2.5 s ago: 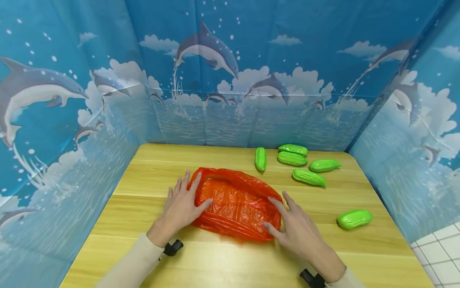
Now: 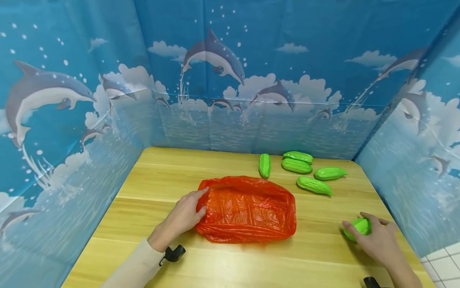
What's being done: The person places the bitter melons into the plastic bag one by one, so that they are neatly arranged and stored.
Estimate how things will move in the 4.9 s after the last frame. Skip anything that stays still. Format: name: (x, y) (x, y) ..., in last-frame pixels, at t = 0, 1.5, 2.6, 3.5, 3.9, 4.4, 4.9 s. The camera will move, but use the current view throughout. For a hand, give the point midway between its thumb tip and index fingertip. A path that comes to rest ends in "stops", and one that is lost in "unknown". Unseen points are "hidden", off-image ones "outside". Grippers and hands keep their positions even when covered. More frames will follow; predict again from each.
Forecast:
green bitter melon: (359, 228) (328, 213) (275, 191) (247, 193) (241, 198) (231, 202) (225, 206)
right hand: (363, 218) (331, 200) (279, 179) (250, 182) (243, 187) (234, 192) (227, 198)

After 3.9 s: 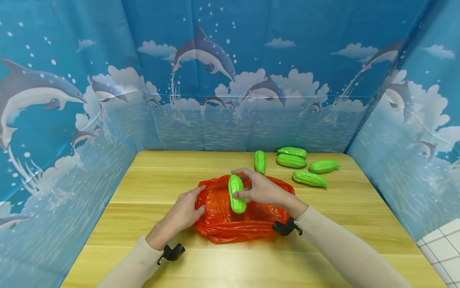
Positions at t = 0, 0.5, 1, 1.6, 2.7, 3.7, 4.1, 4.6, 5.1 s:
green bitter melon: (237, 194) (228, 199) (222, 204) (219, 204) (212, 205) stops
right hand: (239, 183) (230, 189) (224, 195) (226, 196) (246, 180) (274, 162) (270, 164) stops

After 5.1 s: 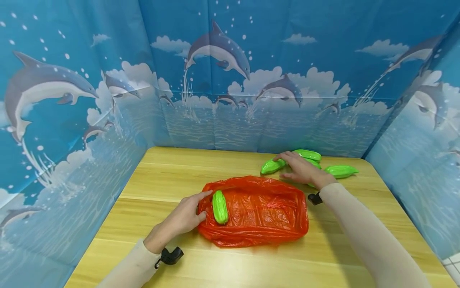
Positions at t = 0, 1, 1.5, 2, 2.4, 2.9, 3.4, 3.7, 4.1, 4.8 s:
green bitter melon: (274, 166) (275, 165) (283, 161) (287, 156) (290, 155) (286, 160) (279, 167) (273, 171) (262, 181) (249, 195)
right hand: (283, 168) (283, 165) (290, 159) (295, 155) (300, 152) (296, 157) (289, 163) (283, 166) (271, 175) (257, 189)

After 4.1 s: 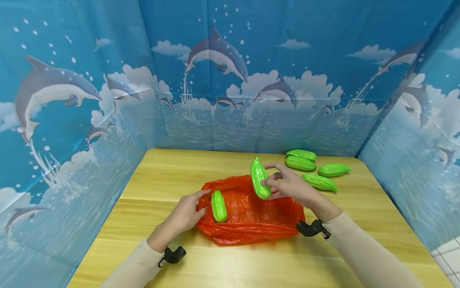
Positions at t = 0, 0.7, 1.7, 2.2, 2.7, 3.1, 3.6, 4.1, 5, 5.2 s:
green bitter melon: (260, 179) (248, 194) (237, 204) stops
right hand: (269, 174) (255, 187) (244, 199) (245, 199) (250, 196) (255, 192) (269, 180) (288, 175) (313, 172) (319, 173)

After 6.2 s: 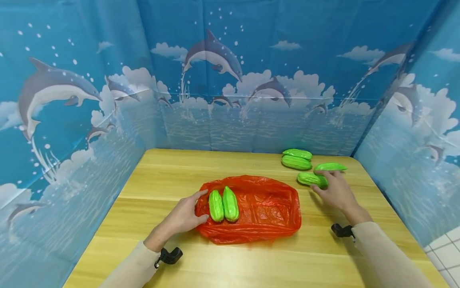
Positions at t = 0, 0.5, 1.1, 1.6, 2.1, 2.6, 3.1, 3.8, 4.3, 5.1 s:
red plastic bag: (249, 210) (249, 210) (249, 210) (249, 210) (249, 210) (248, 211) (249, 210) (250, 210) (250, 207) (252, 199)
green bitter melon: (313, 179) (311, 180) (311, 183) (311, 182) (309, 178) (299, 173) (289, 170) (274, 175) (268, 178) (260, 180)
left hand: (215, 204) (215, 204) (215, 204) (216, 204) (216, 204) (212, 203) (212, 201) (213, 199) (214, 195) (218, 188)
right hand: (320, 179) (318, 179) (314, 181) (314, 182) (312, 177) (304, 172) (294, 171) (279, 173) (272, 173) (262, 174)

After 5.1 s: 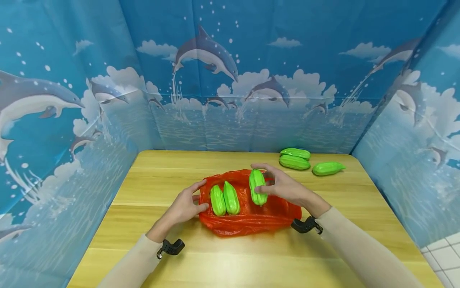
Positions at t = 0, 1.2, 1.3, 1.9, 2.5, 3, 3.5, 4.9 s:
green bitter melon: (258, 187) (247, 196) (248, 196) (249, 199) stops
right hand: (260, 179) (252, 191) (252, 191) (255, 195) (264, 194) (283, 179) (299, 169) (330, 165)

